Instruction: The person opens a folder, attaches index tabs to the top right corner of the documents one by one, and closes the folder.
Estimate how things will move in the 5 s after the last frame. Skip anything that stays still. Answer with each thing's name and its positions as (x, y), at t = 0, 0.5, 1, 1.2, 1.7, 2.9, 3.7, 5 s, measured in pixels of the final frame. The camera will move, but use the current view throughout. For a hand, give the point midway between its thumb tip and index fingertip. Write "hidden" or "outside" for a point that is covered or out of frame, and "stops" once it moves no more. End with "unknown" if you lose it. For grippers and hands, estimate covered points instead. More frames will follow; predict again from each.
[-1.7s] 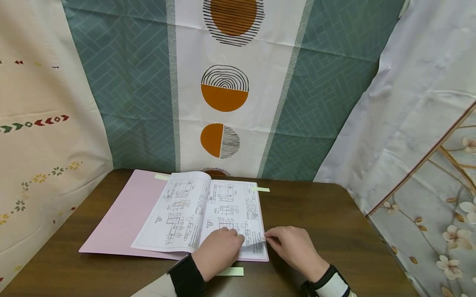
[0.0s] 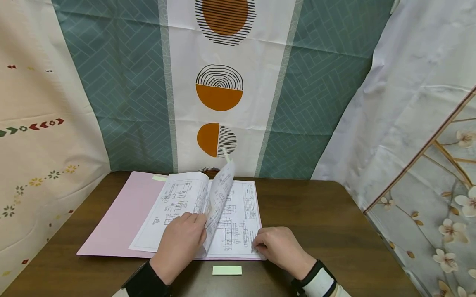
white technical drawing page: (218, 198) (199, 197) (189, 203) (188, 203) (172, 210) (168, 210) (173, 210) (173, 210)
left hand: (200, 228) (179, 229) (176, 220) (175, 222) (199, 228) (199, 231) (218, 239) (217, 273)

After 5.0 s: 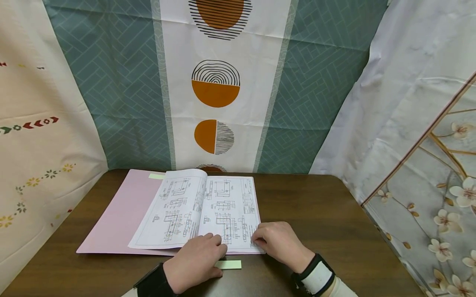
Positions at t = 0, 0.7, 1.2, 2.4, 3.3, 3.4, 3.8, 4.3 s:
green sticky index tab pad: (229, 265) (231, 266) (233, 264) (235, 227) (233, 220) stops
left hand: (218, 269) (218, 267) (221, 265) (224, 230) (223, 224) stops
right hand: (251, 243) (251, 243) (251, 243) (251, 241) (236, 223) stops

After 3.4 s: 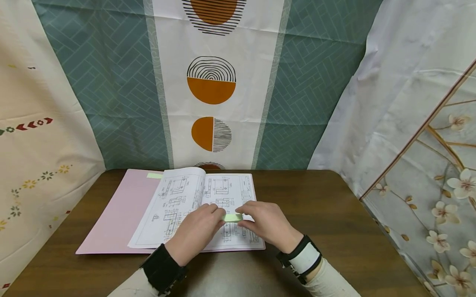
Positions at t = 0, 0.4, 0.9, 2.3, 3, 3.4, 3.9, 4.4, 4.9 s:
green sticky index tab pad: (232, 218) (232, 218) (233, 220) (235, 223) (236, 223) (236, 225) (236, 228) (235, 231) (235, 231)
left hand: (222, 222) (222, 222) (223, 223) (225, 226) (225, 226) (226, 227) (227, 232) stops

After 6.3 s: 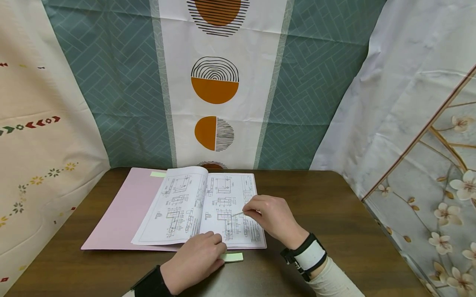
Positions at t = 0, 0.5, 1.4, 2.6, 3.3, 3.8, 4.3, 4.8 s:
single green index tab: (237, 214) (237, 213) (248, 203) (251, 180) stops
left hand: (221, 261) (221, 262) (214, 227) stops
right hand: (242, 214) (242, 213) (251, 206) (255, 179) (254, 177) (254, 181) stops

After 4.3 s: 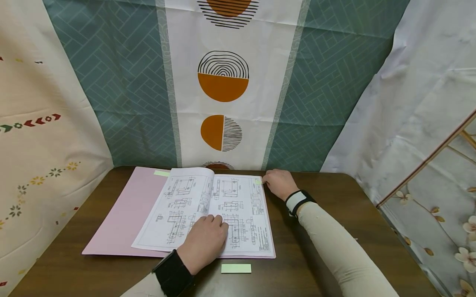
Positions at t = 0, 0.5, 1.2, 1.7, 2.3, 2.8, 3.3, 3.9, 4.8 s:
left hand: (221, 233) (221, 232) (252, 193) (257, 193) (256, 189) (257, 194) (257, 189) (250, 201) (243, 248)
right hand: (263, 182) (261, 184) (262, 184) (261, 184) (262, 184) (262, 184) (262, 184) (262, 188) (264, 218)

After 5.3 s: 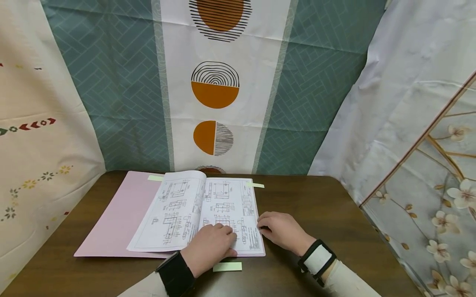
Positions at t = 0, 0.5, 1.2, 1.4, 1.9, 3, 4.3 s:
single green index tab: (254, 185) (254, 185) (254, 185) (254, 185) (254, 185) (216, 147) hidden
white technical drawing page: (229, 214) (230, 214) (230, 215) (230, 215) (230, 211) (213, 199) (175, 205)
left hand: (232, 250) (230, 247) (233, 243) (234, 243) (234, 238) (195, 226) (180, 225)
right hand: (257, 231) (259, 238) (259, 246) (257, 247) stops

